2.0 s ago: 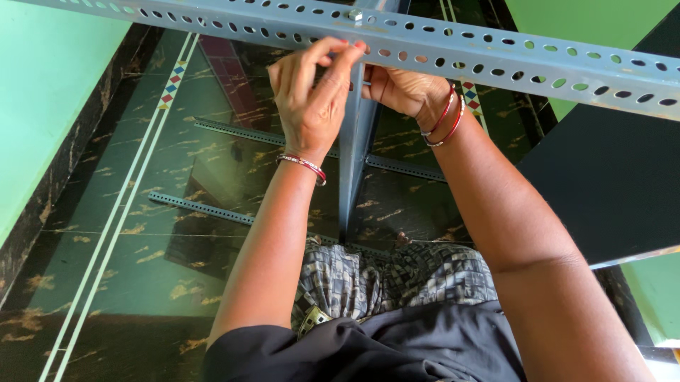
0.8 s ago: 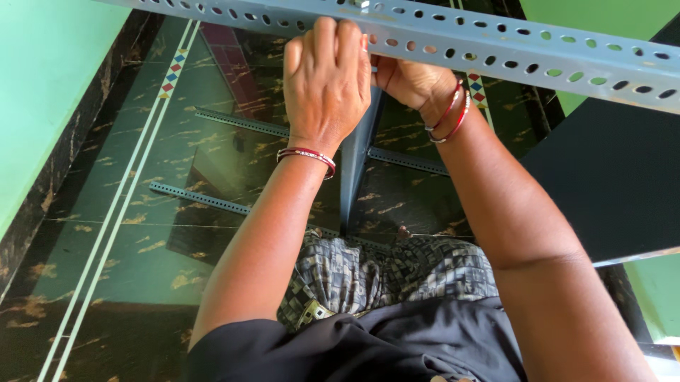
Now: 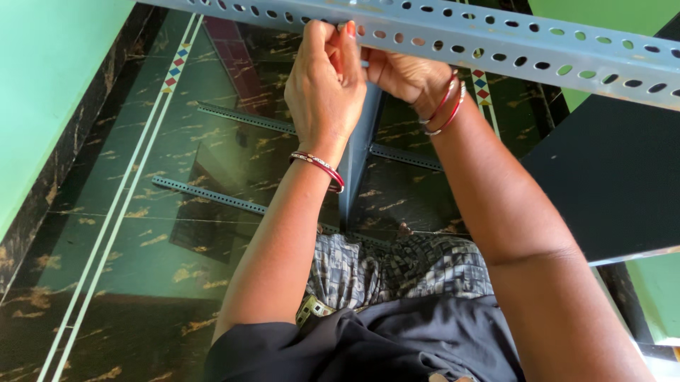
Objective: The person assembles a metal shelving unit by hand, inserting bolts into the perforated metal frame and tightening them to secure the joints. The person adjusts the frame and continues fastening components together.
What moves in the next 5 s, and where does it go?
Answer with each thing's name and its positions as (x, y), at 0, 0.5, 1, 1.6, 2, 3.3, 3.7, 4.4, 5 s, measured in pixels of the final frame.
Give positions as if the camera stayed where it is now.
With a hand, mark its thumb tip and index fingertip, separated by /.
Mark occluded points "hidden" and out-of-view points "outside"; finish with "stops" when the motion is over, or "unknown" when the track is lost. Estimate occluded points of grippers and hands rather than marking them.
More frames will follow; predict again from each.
blue perforated metal shelf frame: (408, 25) (411, 26) (414, 29) (417, 32) (419, 35) (421, 39) (422, 40) (426, 36) (428, 34)
left hand: (353, 29)/(337, 48) (353, 34)/(341, 27) (355, 36)/(343, 12) (357, 42)/(350, 13) (370, 35)/(344, 44) (380, 43)/(348, 35) (374, 43)/(355, 30) (378, 29)/(353, 32) (374, 29)/(350, 57)
right hand: (363, 31)/(351, 29) (369, 32)/(352, 21) (375, 30)/(360, 31) (374, 34)/(363, 33) (381, 36)/(365, 35) (383, 36)/(370, 37) stops

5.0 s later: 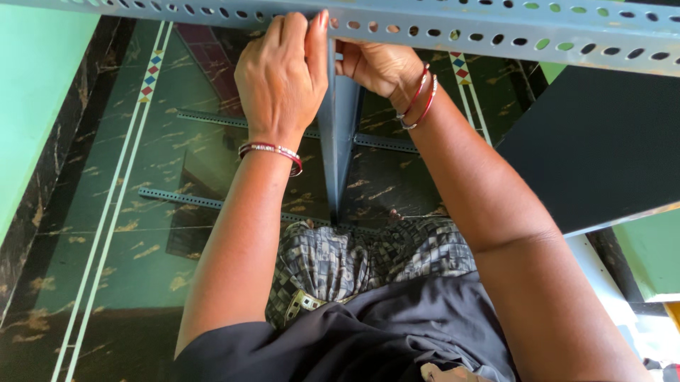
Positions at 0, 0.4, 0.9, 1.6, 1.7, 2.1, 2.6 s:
left hand: (321, 16)/(302, 49) (325, 32)/(297, 28) (324, 17)/(307, 40) (326, 25)/(300, 15) (323, 24)/(303, 18) (322, 10)/(307, 28) (321, 32)/(308, 16)

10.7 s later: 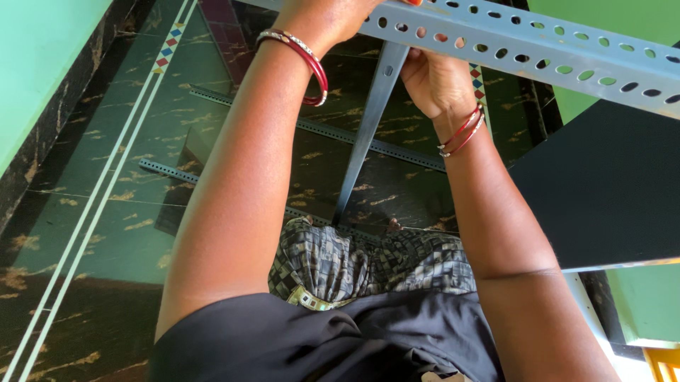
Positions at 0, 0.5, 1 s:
blue perforated metal shelf frame: (448, 25) (455, 32) (455, 39)

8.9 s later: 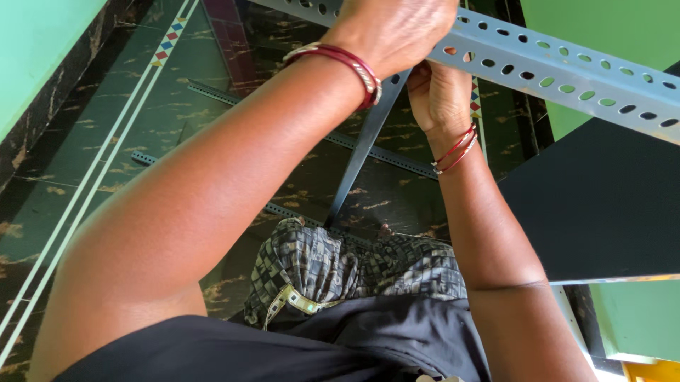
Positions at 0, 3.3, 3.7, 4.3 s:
right hand: (428, 37)/(434, 31) (419, 40)/(422, 35) (418, 40)/(422, 34) (415, 45)/(419, 43)

